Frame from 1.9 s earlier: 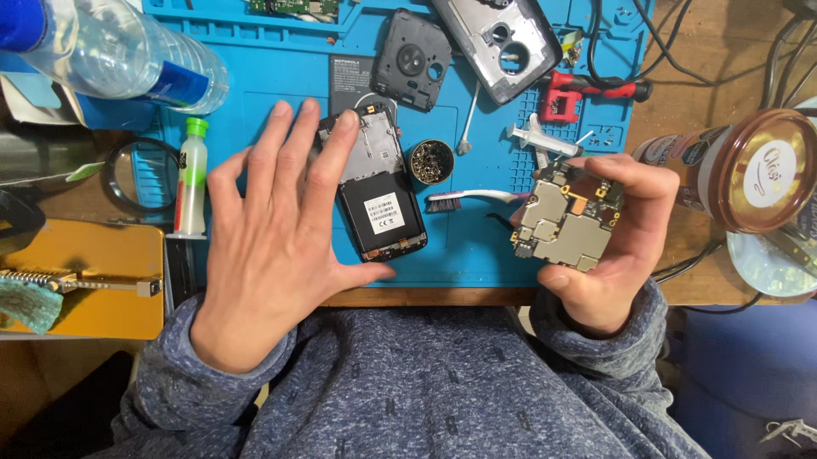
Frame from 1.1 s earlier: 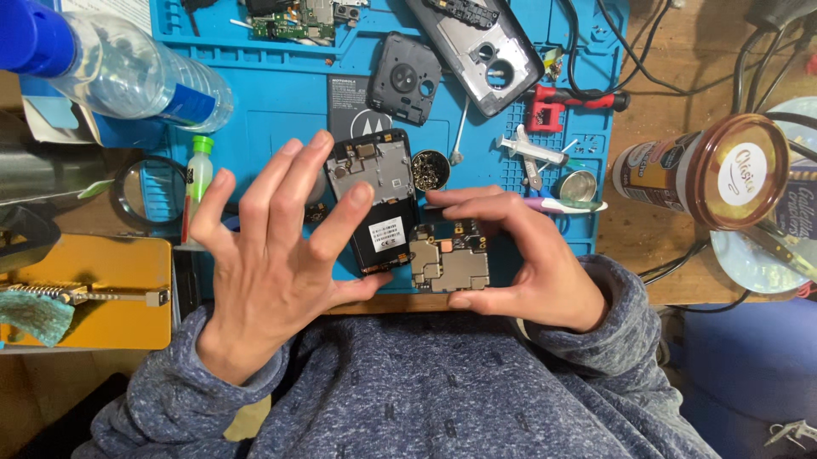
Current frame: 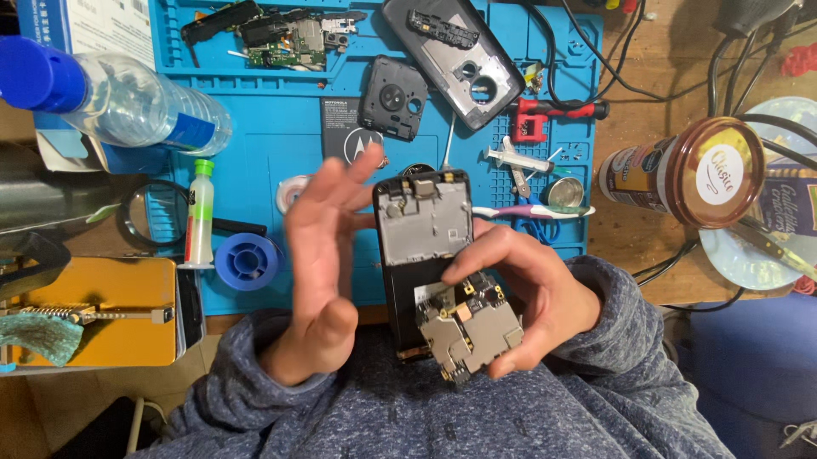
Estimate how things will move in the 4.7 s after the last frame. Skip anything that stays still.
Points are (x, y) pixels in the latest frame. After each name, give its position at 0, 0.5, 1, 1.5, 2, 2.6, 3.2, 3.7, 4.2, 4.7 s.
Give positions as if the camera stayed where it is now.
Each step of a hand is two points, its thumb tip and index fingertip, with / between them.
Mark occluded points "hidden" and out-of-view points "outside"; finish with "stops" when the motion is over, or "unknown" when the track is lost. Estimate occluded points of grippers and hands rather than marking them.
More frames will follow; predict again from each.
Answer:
black phone frame with white label: (425, 259) (391, 269) (368, 266) (393, 273) (398, 268) (397, 265) (399, 273) (399, 272) (404, 275) (406, 276)
phone motherboard with metal shields: (468, 326) (435, 342) (459, 256) (462, 252) (489, 244) (512, 246) (516, 240) (480, 249) (475, 249) (468, 261)
left hand: (340, 313)/(337, 174) (327, 255)/(424, 198) (319, 259)/(396, 191) (354, 276)/(418, 197) (407, 269)/(425, 187) (424, 272)/(426, 187) (412, 284)/(397, 164) (425, 276)/(412, 174) (427, 281)/(421, 181) (402, 300)/(427, 219)
right hand: (502, 378)/(458, 282) (467, 391)/(423, 300) (459, 314)/(476, 215) (442, 301)/(486, 223) (466, 296)/(522, 212) (488, 300)/(552, 214) (489, 293)/(556, 209) (461, 301)/(521, 219) (455, 297)/(512, 225) (451, 309)/(496, 233)

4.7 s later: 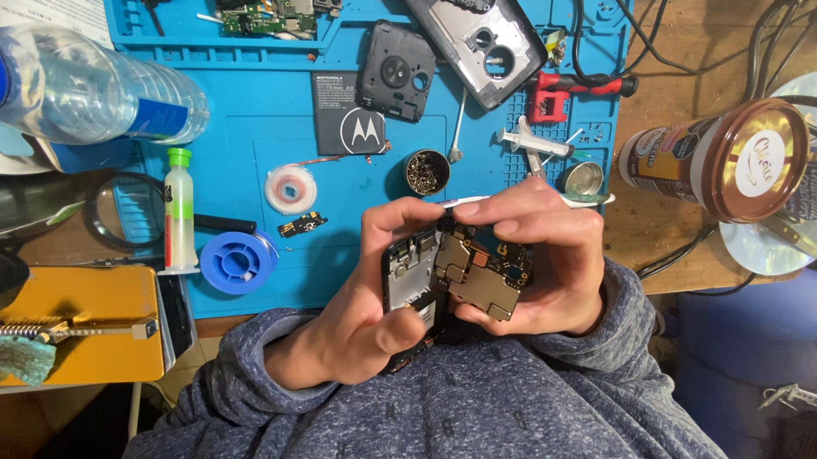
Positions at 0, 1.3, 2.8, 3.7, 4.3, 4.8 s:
black phone frame with white label: (414, 291) (431, 280) (452, 283) (437, 304) stops
phone motherboard with metal shields: (481, 269) (461, 280) (464, 284) (443, 253) (439, 245) (439, 246)
left hand: (414, 328)/(434, 219) (413, 327)/(448, 230) (446, 344)/(460, 242) (408, 266)/(441, 248) (395, 252)/(425, 205) (395, 257)/(421, 204)
right hand: (462, 320)/(515, 240) (462, 317)/(491, 270) (459, 323)/(497, 253) (471, 312)/(465, 212) (475, 278)/(459, 200) (463, 285)/(464, 206)

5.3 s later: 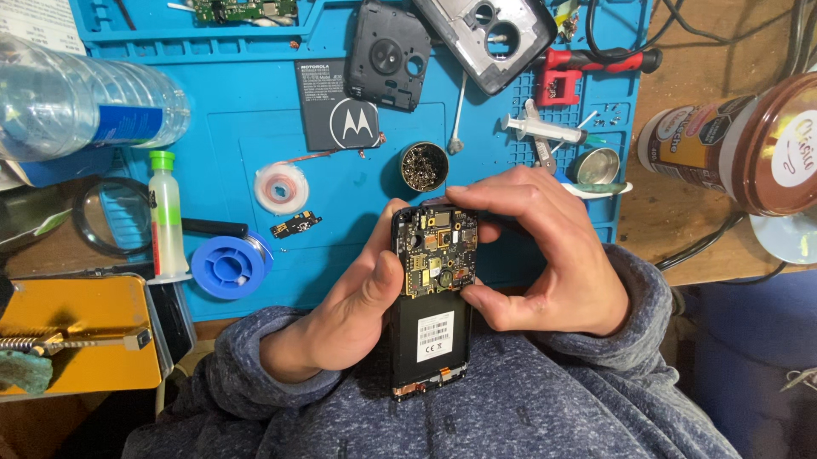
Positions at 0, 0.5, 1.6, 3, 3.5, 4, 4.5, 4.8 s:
black phone frame with white label: (431, 303) (432, 304) (429, 305) (457, 308) (451, 312) (456, 311) (443, 303) (451, 294)
phone motherboard with metal shields: (437, 251) (437, 252) (437, 260) (464, 265) (463, 270) (466, 269) (447, 254) (456, 245)
left hand: (393, 261)/(438, 215) (388, 274)/(443, 247) (397, 289)/(438, 250) (441, 299)/(461, 279) (439, 299)/(453, 289) (444, 298)/(437, 298) (414, 283)/(459, 247) (418, 300)/(448, 261)
right hand: (463, 297)/(457, 202) (457, 297)/(458, 203) (455, 289)/(467, 223) (499, 254)/(509, 249) (481, 280)/(466, 259) (482, 327)/(458, 256) (474, 324)/(442, 231) (479, 311)/(458, 239)

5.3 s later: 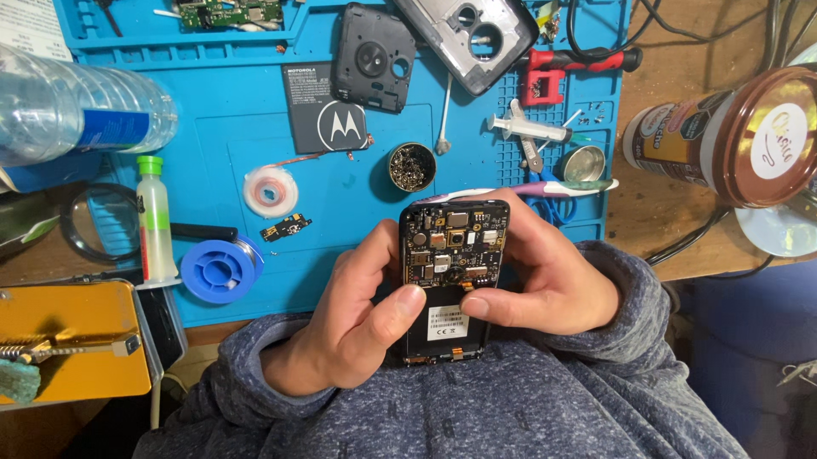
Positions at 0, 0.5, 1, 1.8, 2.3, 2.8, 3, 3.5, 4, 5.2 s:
black phone frame with white label: (449, 292) (449, 293) (448, 297) (452, 299) (448, 298) (449, 298) (449, 297) (449, 296) (447, 293) (404, 299)
phone motherboard with metal shields: (453, 247) (458, 253) (459, 259) (464, 262) (461, 266) (463, 269) (463, 264) (462, 259) (456, 255) (396, 251)
left hand: (415, 297)/(443, 259) (424, 303)/(425, 278) (424, 303)/(420, 279) (427, 312)/(432, 271) (422, 297)/(427, 278) (423, 299)/(425, 282) (422, 296)/(432, 271) (421, 296)/(421, 279) (420, 295)/(428, 276) (347, 291)/(449, 187)
right hand: (473, 309)/(448, 216) (467, 313)/(453, 222) (465, 312)/(458, 229) (469, 317)/(462, 232) (463, 312)/(453, 234) (466, 313)/(452, 235) (466, 313)/(456, 231) (466, 314)/(461, 229) (464, 313)/(455, 221) (439, 305)/(439, 209)

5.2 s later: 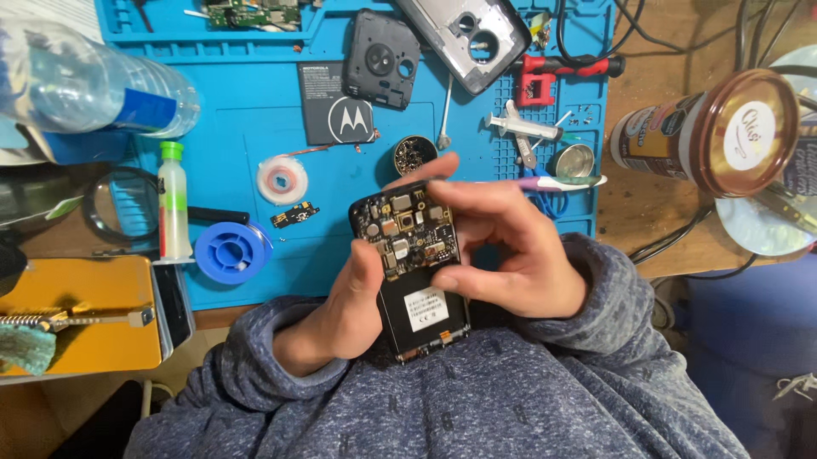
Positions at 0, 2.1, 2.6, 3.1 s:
black phone frame with white label: (411, 275) (373, 263) (384, 254) (391, 274)
phone motherboard with metal shields: (405, 231) (365, 216) (377, 209) (388, 235)
left hand: (364, 251)/(454, 173) (287, 233)/(408, 161) (302, 226)/(414, 156) (333, 264)/(423, 176)

